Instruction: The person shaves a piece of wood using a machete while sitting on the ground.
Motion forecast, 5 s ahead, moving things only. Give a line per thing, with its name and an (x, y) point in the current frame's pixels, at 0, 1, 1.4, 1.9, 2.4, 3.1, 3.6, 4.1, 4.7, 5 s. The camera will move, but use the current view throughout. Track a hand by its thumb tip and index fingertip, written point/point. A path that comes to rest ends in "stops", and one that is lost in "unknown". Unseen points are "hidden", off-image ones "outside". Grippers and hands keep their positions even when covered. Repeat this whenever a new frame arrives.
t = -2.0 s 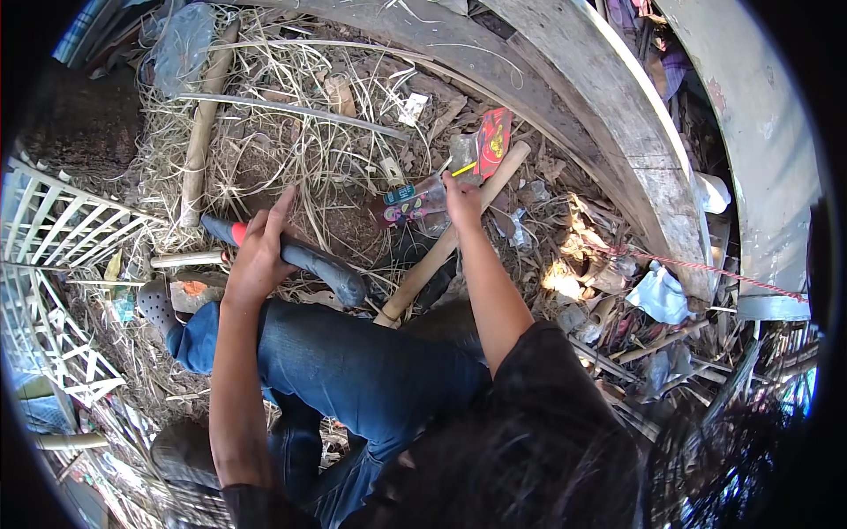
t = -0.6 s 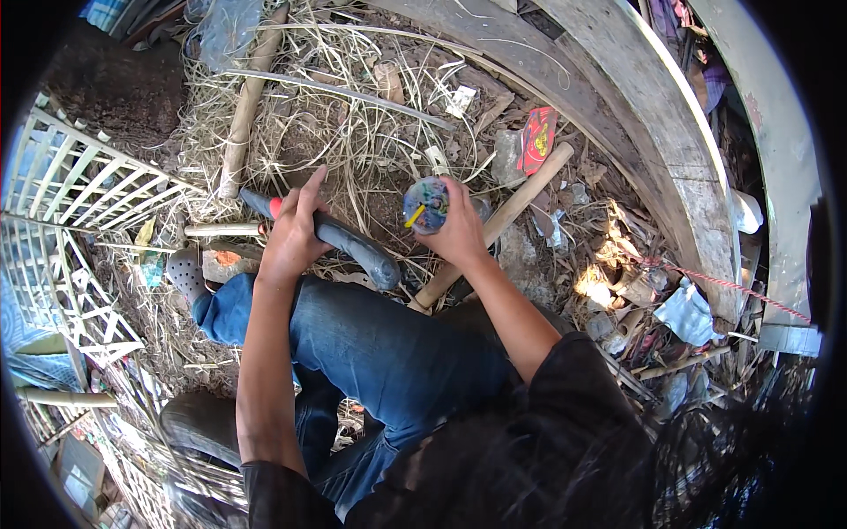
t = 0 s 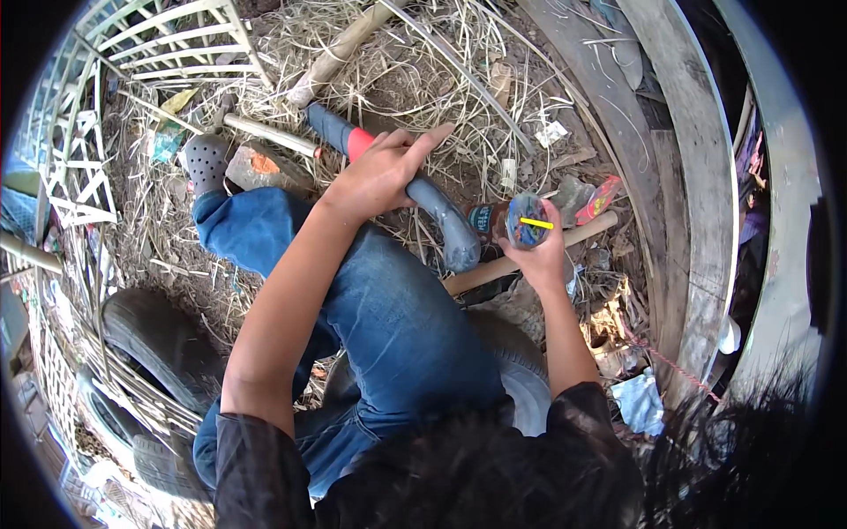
plastic drink cup with yellow straw: (528, 222) (494, 226) (494, 226) (494, 226) (494, 226) (494, 226) hidden hidden hidden hidden
machete: (426, 196) (420, 184) (416, 146) (551, 89) hidden (314, 200) (154, 280) (82, 246) (157, 219) (207, 204)
dark machete sheath with red band: (355, 142) (354, 131) (352, 121) (396, 89) (415, 70) (403, 55) stops
left hand: (410, 190)/(447, 124) (405, 191)/(429, 108) (421, 193)/(395, 64) (408, 21)/(398, 3) outside (131, 418)/(116, 343) (206, 415)/(173, 392) (180, 430)/(157, 412) (152, 408)/(137, 423) (152, 407)/(136, 423)
right hand: (501, 234)/(539, 198) (502, 254)/(578, 205) (434, 173)/(433, 134) (727, 186)/(703, 110) unknown

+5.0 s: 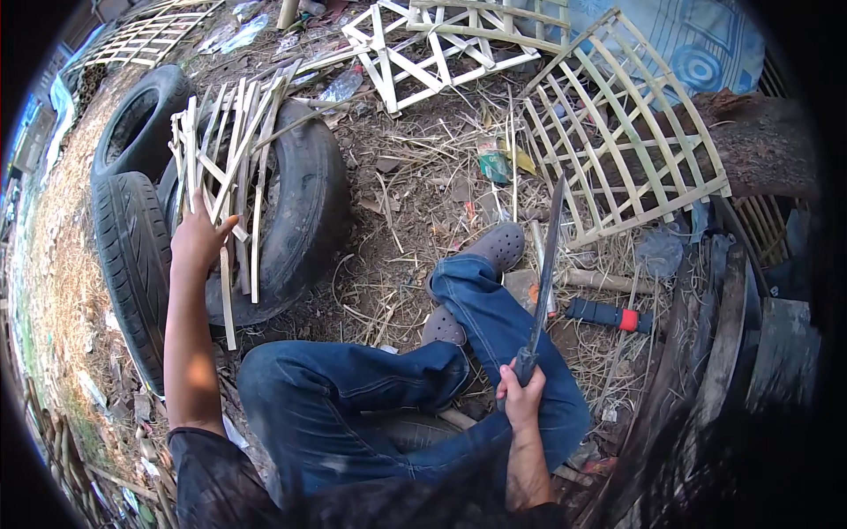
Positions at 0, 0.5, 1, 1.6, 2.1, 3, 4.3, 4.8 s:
machete: (545, 278) (515, 296) (521, 288) (526, 249) (383, 222) (622, 197) (537, 229) (665, 227)
long bamboo strip: (285, 130) (285, 130) (345, 107) (405, 221) (510, 200) (517, 244) (508, 280) (505, 247)
left hand: (234, 217)/(195, 186) (307, 149)/(303, 101) (320, 140)/(292, 113) (357, 292)/(302, 273) (420, 350)/(382, 337) (409, 368)/(384, 349) (393, 376)/(385, 348) (397, 335)/(377, 324)
right hand: (503, 366)/(511, 371) (487, 358)/(493, 363) (489, 354)/(496, 362) (492, 365)/(491, 365) (457, 337)/(486, 311) (608, 274)/(610, 284) (578, 319)/(605, 309) (619, 335)/(616, 338)

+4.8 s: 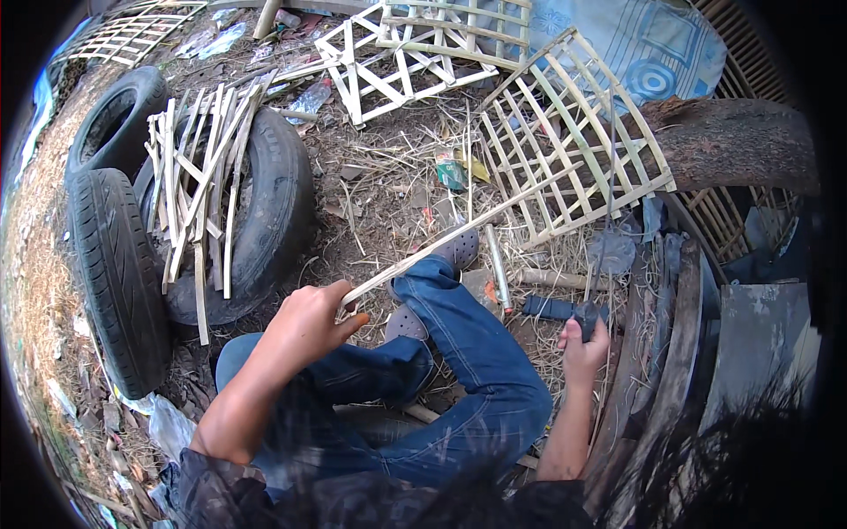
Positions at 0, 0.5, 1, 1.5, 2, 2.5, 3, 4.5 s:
machete: (607, 218) (376, 213) (644, 198) (524, 178) (534, 190) (578, 186) (377, 318) (341, 304)
long bamboo strip: (461, 230) (443, 229) (422, 224) (448, 240) (467, 240) (456, 284) (470, 301) (462, 289)
left hand: (366, 317)/(347, 307) (349, 303)/(316, 309) (333, 297)/(302, 303) (339, 312)/(311, 314) (380, 388)/(351, 370) (346, 445)/(338, 421) (385, 452)/(361, 424) (342, 439)/(339, 432)
right hand: (572, 316)/(570, 321) (442, 306)/(475, 287) (615, 297)/(603, 318) (545, 274)/(561, 281) (536, 336)/(553, 335) (587, 266)/(600, 280) (458, 379)/(495, 357) (423, 410)/(446, 389)

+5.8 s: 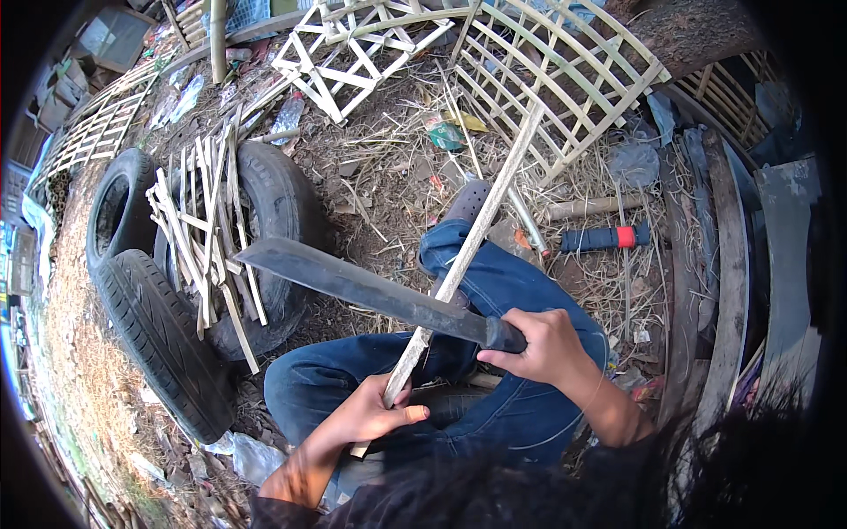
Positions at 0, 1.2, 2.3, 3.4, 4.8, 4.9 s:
machete: (390, 299) (420, 257) (637, 129) (592, 185) (417, 259) (441, 237)
long bamboo strip: (461, 264) (484, 242) (479, 232) (488, 217) (445, 223) (437, 202)
left hand: (428, 415)/(396, 406) (424, 397)/(403, 380) (371, 375)/(346, 378) (347, 311)/(330, 315) (349, 306)/(336, 309) (347, 302)/(333, 307)
right hand: (481, 357)/(511, 331) (518, 301)/(553, 264) (653, 217)/(657, 229) (537, 332)/(541, 337) (453, 397)/(463, 394) (465, 379)/(474, 378)

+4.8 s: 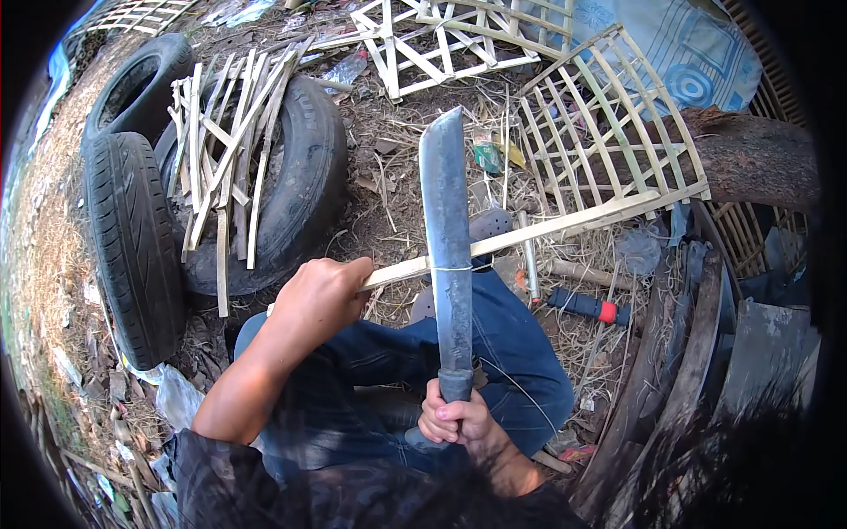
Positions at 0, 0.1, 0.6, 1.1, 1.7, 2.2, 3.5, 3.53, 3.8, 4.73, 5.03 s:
machete: (451, 264) (484, 254) (486, 231) (469, 234) (472, 240) (474, 244) (545, 226) (552, 228) (455, 238) (451, 244) (501, 240)
long bamboo strip: (496, 243) (497, 222) (490, 185) (489, 184) (497, 190) (511, 202) (484, 214) (484, 214) (480, 219) (483, 212) (474, 192)
left hand: (368, 285)/(355, 283) (368, 281)/(352, 280) (377, 273)/(356, 275) (388, 292)/(360, 283) (394, 309)/(362, 290) (393, 306)/(362, 290) (378, 296)/(352, 283) (382, 297)/(355, 285) (374, 299)/(354, 289) (376, 294)/(353, 285) (368, 288)/(345, 278)
right hand: (442, 408)/(449, 408) (461, 395)/(467, 396) (461, 369)/(466, 369) (454, 361)/(462, 361) (466, 365)/(471, 366) (463, 380)/(467, 378) (495, 319)/(505, 316) (492, 319)/(503, 318) (453, 344)/(468, 344) (451, 356)/(463, 352) (463, 362)/(472, 352)

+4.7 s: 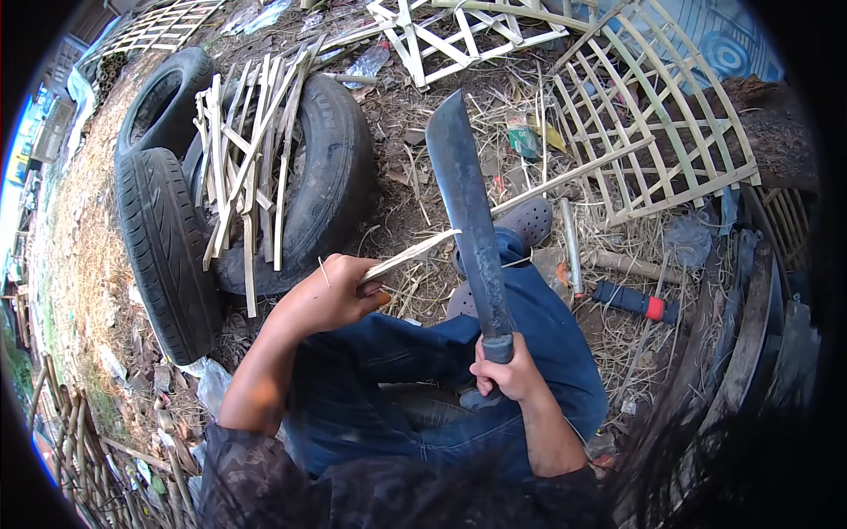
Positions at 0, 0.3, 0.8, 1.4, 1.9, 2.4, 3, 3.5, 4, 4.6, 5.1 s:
machete: (478, 241) (530, 237) (519, 238) (467, 245) (452, 255) (450, 256) (460, 255) (479, 248) (473, 250) (444, 262) (444, 262)
long bamboo strip: (506, 206) (494, 185) (493, 187) (502, 211) (499, 220) (495, 219) (494, 214) (498, 197) (494, 202) (488, 215) (493, 215)
right hand: (476, 362)/(488, 358) (484, 370)/(496, 359) (481, 365)/(493, 357) (475, 361)/(487, 354) (467, 375)/(475, 365) (460, 376)/(473, 368) (469, 379)/(478, 367) (468, 377)/(478, 369) (462, 375)/(471, 365) (451, 373)/(460, 362) (451, 370)/(462, 363)

